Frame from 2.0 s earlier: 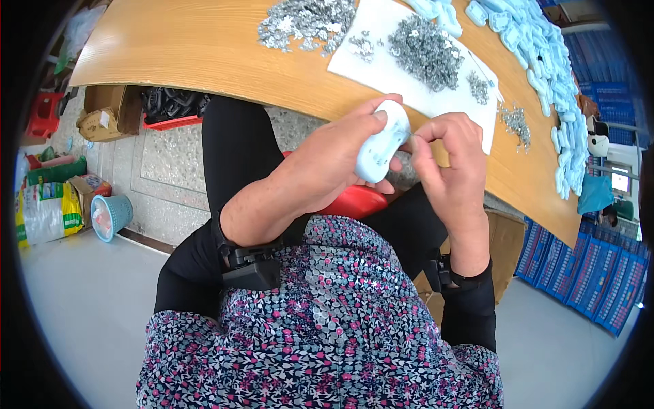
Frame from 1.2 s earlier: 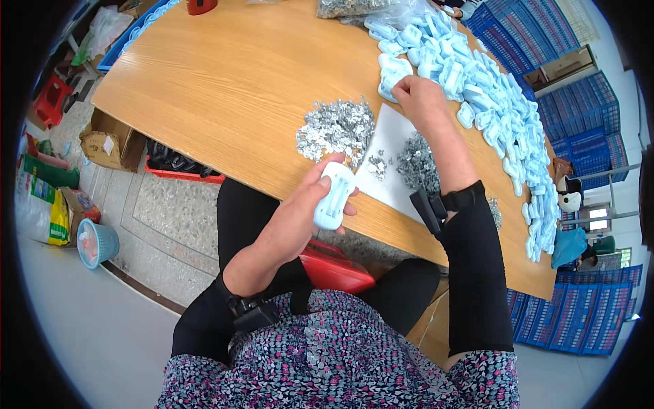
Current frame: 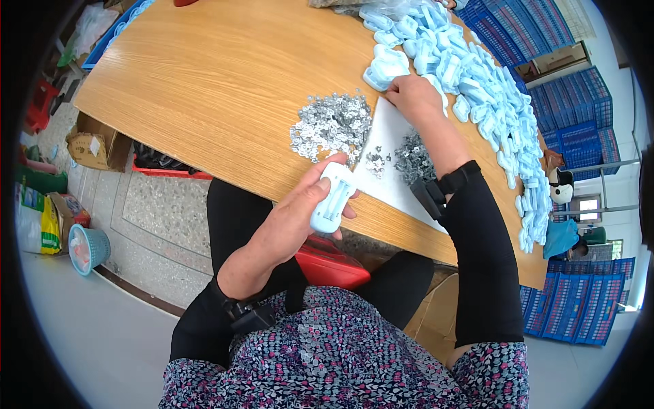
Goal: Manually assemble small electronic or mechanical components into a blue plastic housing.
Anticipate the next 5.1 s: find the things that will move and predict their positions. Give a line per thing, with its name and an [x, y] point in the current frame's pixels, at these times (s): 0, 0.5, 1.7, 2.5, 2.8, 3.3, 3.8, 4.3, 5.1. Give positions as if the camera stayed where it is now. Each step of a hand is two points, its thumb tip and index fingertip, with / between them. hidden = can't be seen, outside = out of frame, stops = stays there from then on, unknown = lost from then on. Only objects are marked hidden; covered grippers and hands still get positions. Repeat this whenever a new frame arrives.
light blue plastic housing: [333, 198] [334, 198] [336, 199] [333, 198] [331, 196] [325, 202] [376, 229] [380, 237] [383, 251]
left hand: [326, 178]/[341, 159] [327, 180]/[342, 161] [329, 182]/[341, 163] [327, 175]/[342, 159] [325, 173]/[340, 158] [333, 178]/[342, 158] [396, 232]/[395, 196] [397, 223]/[398, 210] [389, 222]/[400, 228]
right hand: [394, 95]/[396, 94] [402, 98]/[402, 97] [382, 92]/[383, 90] [403, 157]/[403, 150] [395, 162]/[395, 157] [405, 164]/[405, 163] [407, 239]/[409, 228] [412, 237]/[408, 235] [405, 247]/[409, 245]

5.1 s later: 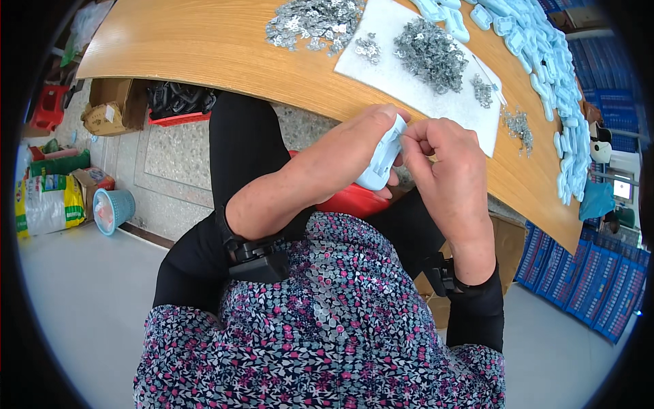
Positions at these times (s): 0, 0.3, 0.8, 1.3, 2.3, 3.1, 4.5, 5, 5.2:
light blue plastic housing: [383, 153] [382, 156] [380, 155] [382, 155] [371, 144] [375, 170] [381, 129] stops
small metal battery contact: hidden hidden hidden hidden hidden hidden [426, 128] [415, 140] [412, 147]
left hand: [385, 112]/[407, 128] [388, 113]/[408, 132] [379, 110]/[401, 133] [381, 112]/[404, 132] [384, 116]/[410, 134] [396, 143]/[404, 129] [405, 128]/[407, 110] [413, 140]/[408, 109] [410, 147]/[407, 113]
right hand: [409, 145]/[414, 141] [414, 146]/[419, 143] [421, 151]/[419, 135] [419, 160]/[414, 124] [416, 150]/[420, 120] [439, 132]/[441, 115] [433, 137]/[431, 126] [424, 151]/[420, 142] [420, 155]/[417, 152]

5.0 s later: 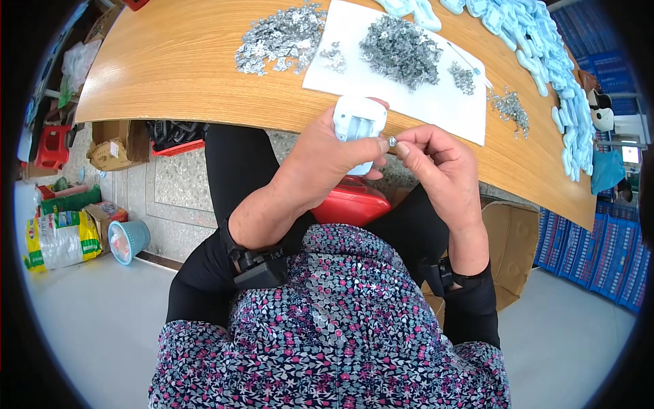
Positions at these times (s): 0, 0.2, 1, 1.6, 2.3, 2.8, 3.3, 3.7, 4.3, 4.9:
light blue plastic housing: [359, 133] [361, 132] [368, 165] [380, 177] [359, 171] [373, 174] [379, 184] [440, 198] [421, 207] [424, 204]
left hand: [387, 142]/[383, 111] [386, 149]/[382, 115] [361, 128]/[387, 145] [377, 155]/[390, 135] [364, 139]/[398, 159] [381, 145]/[420, 140] [388, 152]/[430, 160] [429, 185]/[438, 174] [439, 201]/[438, 188] [424, 182]/[426, 175]
right hand: [403, 151]/[399, 142] [400, 155]/[398, 152] [398, 151]/[391, 134] [404, 151]/[393, 140] [394, 162]/[386, 154] [412, 162]/[399, 155] [423, 167]/[403, 163] [473, 189]/[460, 185] [449, 195]/[439, 193] [454, 194]/[445, 190]

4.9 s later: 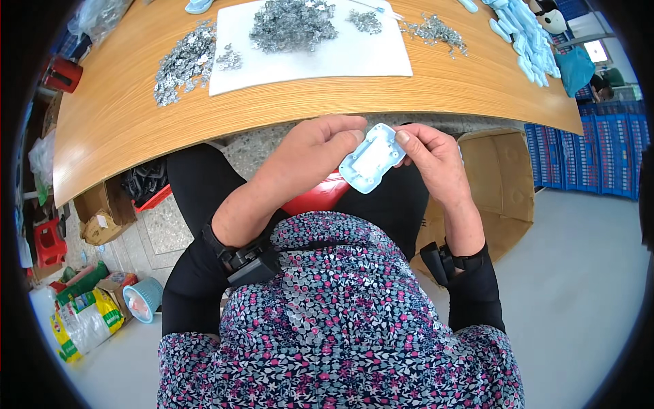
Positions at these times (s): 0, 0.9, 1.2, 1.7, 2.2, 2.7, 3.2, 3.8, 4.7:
light blue plastic housing: outside outside outside outside [271, 125] [272, 132] [282, 102] [279, 111] [299, 140]
small metal battery contact: hidden hidden hidden hidden hidden [383, 37] [331, 112] [321, 96] [303, 113]
left hand: [355, 134]/[362, 128] [273, 68]/[282, 67] [277, 75]/[282, 75] [280, 77]/[285, 70] [248, 83]/[285, 74] [262, 93]/[299, 92] [311, 108]/[305, 74] [304, 94]/[297, 69] [276, 89]/[321, 103]
right hand: [399, 136]/[390, 137] [486, 84]/[485, 79] outside outside [377, 46]/[379, 38] [388, 42]/[388, 45] [352, 111]/[349, 103] [326, 107]/[325, 103] [323, 115]/[325, 111]

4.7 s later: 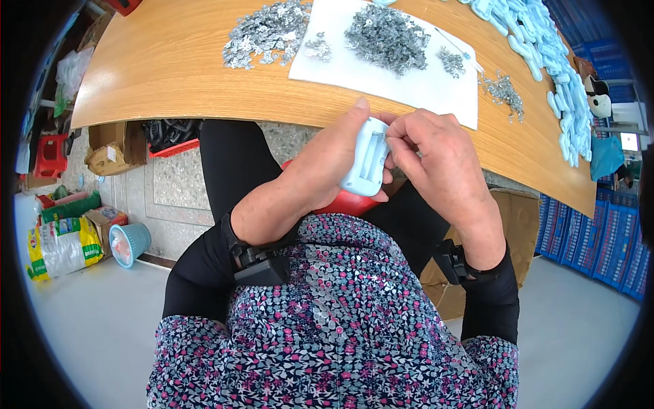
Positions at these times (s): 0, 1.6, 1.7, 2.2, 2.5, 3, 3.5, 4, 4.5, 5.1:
light blue plastic housing: [367, 156] [358, 151] [363, 161] [365, 146] [390, 110] [323, 139] [315, 115] [317, 94] [335, 91] [355, 108]
small metal battery contact: hidden hidden hidden hidden hidden hidden hidden hidden [367, 99] [385, 120]
left hand: [360, 99]/[394, 128] [367, 123]/[399, 131] [375, 133]/[404, 148] [368, 121]/[400, 119] [365, 112]/[370, 75] [325, 122]/[357, 119] [323, 113]/[348, 91] [334, 95]/[342, 74] [360, 97]/[352, 69] [380, 114]/[373, 81]
right hand: [399, 143]/[403, 141] [399, 148]/[391, 123] [390, 150]/[383, 134] [401, 147]/[404, 123] [393, 144]/[409, 114] [394, 83]/[394, 68] [394, 78]/[396, 75] [389, 81]/[388, 76] [373, 109]/[375, 108] [395, 120]/[387, 120]

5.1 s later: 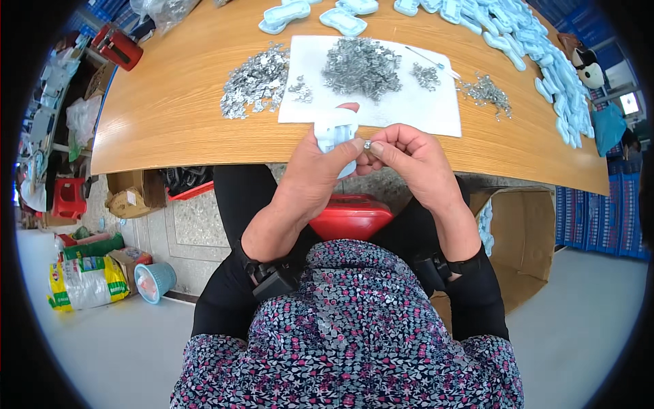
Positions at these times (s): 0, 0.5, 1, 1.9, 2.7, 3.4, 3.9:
light blue plastic housing: [336, 140] [342, 162] [352, 176] [341, 177] [276, 119] [267, 111] [264, 108]
left hand: [359, 141]/[353, 111] [320, 126]/[364, 131] [336, 142]/[370, 163] [337, 148]/[368, 165] [267, 104]/[274, 83] [261, 98]/[271, 84] [239, 94]/[264, 71]
right hand: [376, 144]/[370, 145] [373, 142]/[373, 139] [370, 157]/[377, 151] [369, 164]/[363, 140] [322, 103]/[323, 96] [353, 106]/[355, 106] [364, 109]/[363, 106]

